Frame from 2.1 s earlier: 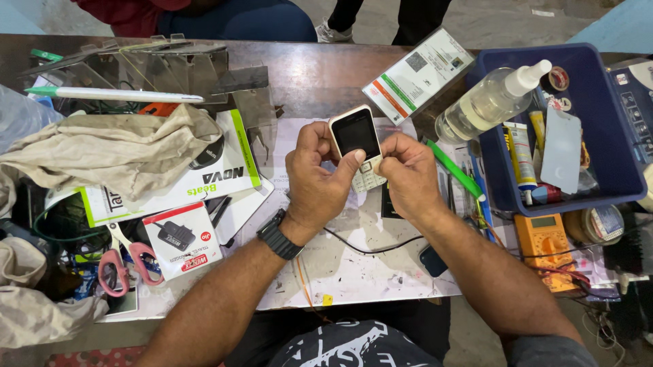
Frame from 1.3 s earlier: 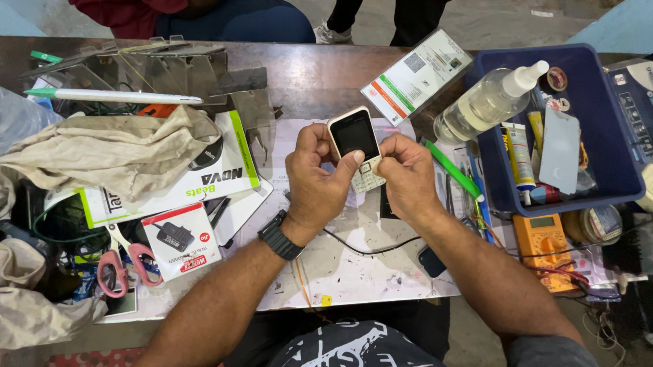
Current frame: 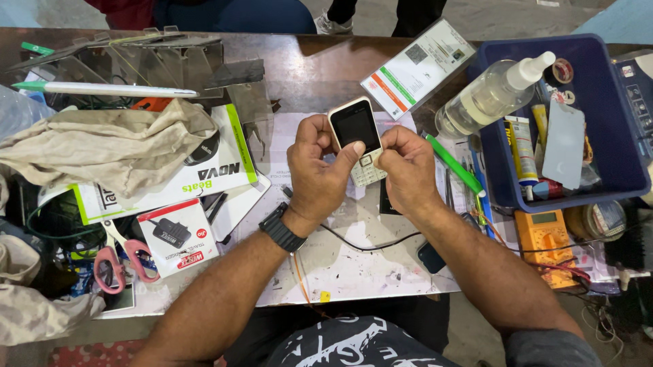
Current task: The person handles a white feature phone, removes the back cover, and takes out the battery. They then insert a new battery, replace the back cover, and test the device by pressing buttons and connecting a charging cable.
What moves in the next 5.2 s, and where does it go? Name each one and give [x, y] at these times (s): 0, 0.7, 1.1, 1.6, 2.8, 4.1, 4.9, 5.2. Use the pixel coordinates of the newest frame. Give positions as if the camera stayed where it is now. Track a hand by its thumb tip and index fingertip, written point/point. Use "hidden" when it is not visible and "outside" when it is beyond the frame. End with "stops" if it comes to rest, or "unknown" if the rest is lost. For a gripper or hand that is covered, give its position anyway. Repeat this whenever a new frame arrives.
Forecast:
right hand: [378, 157]/[379, 153] [379, 156]/[379, 152] [380, 157]/[379, 151] [380, 157]/[379, 151] [378, 156]/[378, 152] [387, 155]/[377, 136] [405, 126]/[398, 122] [401, 134]/[393, 126]

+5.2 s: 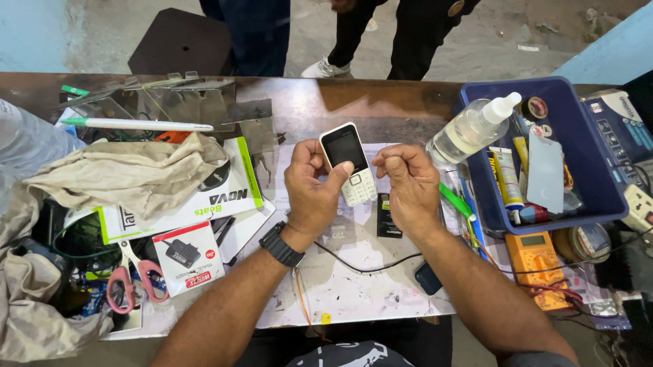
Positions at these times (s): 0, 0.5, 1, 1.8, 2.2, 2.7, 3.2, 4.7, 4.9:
white feature phone: [348, 164] [348, 165] [347, 165] [350, 165] [351, 166] [353, 168] [352, 169] [317, 136] [352, 150]
black charging cable: [365, 271] [365, 271] [365, 271] [365, 271] [365, 271] [365, 271] [365, 271] [362, 260] [377, 258]
left hand: [349, 162]/[331, 149] [350, 163]/[332, 149] [348, 163]/[331, 150] [350, 164]/[335, 152] [350, 164]/[335, 153] [351, 165]/[338, 153] [350, 167]/[338, 154] [309, 134]/[275, 110] [341, 146]/[323, 125]
right hand: [392, 163]/[385, 156] [385, 166]/[387, 157] [386, 158]/[386, 149] [385, 159]/[384, 151] [384, 159]/[383, 151] [382, 160]/[383, 152] [382, 160]/[383, 153] [348, 228]/[349, 210] [388, 222]/[386, 210]

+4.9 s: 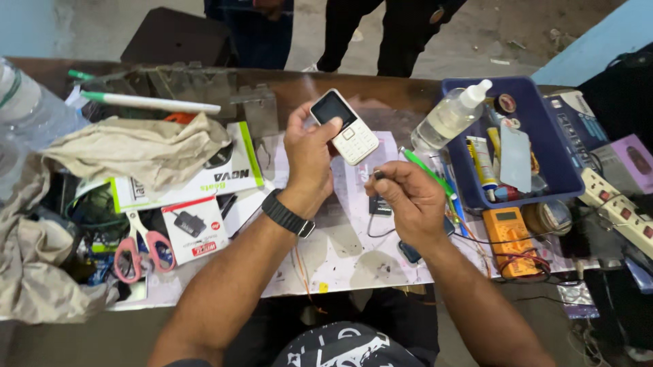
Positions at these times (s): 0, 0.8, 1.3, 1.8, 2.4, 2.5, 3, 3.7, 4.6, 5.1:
black charging cable: [369, 222] [383, 218] [387, 212] [371, 215] [377, 216] [379, 216] [387, 220] [381, 223] stops
left hand: [334, 122]/[317, 104] [332, 123]/[327, 124] [331, 121]/[328, 121] [329, 122]/[328, 121] [329, 121]/[327, 114] [329, 122]/[320, 112] [327, 120]/[306, 95] [329, 123]/[304, 93] stops
right hand: [379, 184]/[377, 174] [370, 176]/[367, 164] [386, 164]/[374, 153] [365, 167]/[356, 173] [363, 160]/[357, 169] [364, 161]/[360, 171] [365, 162]/[364, 173] [368, 166]/[363, 175] stops

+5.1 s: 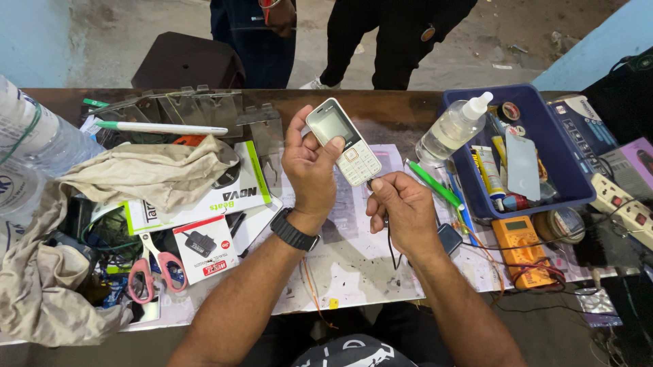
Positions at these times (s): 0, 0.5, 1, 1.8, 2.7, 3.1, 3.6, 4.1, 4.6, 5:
white feature phone: [344, 142] [345, 143] [346, 143] [346, 143] [350, 146] [350, 146] [351, 147] stops
left hand: [338, 139]/[312, 108] [338, 140]/[314, 109] [340, 140]/[316, 108] [342, 142]/[317, 110] [346, 147]/[319, 112] [347, 146]/[320, 112] [347, 147]/[320, 113] stops

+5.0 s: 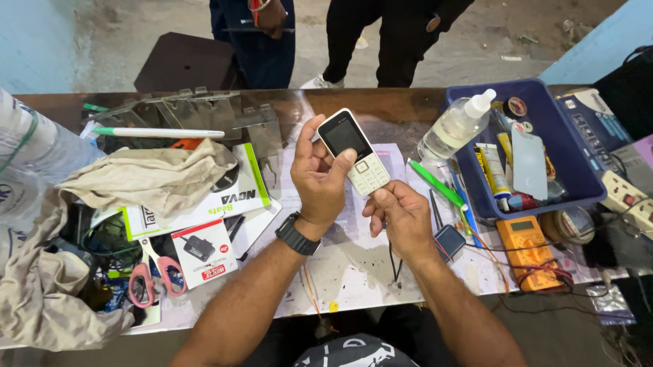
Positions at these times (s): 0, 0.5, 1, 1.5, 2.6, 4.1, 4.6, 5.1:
white feature phone: [353, 153] [354, 153] [353, 152] [352, 152] [349, 148] [321, 134] [320, 133] [329, 131]
black charging cable: [391, 253] [391, 254] [390, 253] [389, 255] [383, 250] [372, 203] [380, 240] [378, 239]
small dark blue device: [449, 242] [449, 242] [449, 242] [449, 242] [449, 242] [449, 242] [447, 239] [402, 179]
left hand: [349, 153]/[322, 117] [350, 155]/[324, 117] [349, 153]/[324, 117] [349, 154]/[323, 117] [346, 148]/[322, 113] [316, 138]/[291, 112] [315, 131]/[285, 106] [325, 130]/[299, 102]
right hand: [381, 193]/[373, 200] [382, 192]/[373, 199] [381, 191]/[373, 198] [379, 191]/[371, 199] [376, 191]/[365, 198] [437, 263]/[447, 223] [431, 245]/[464, 221] [394, 189]/[407, 160]

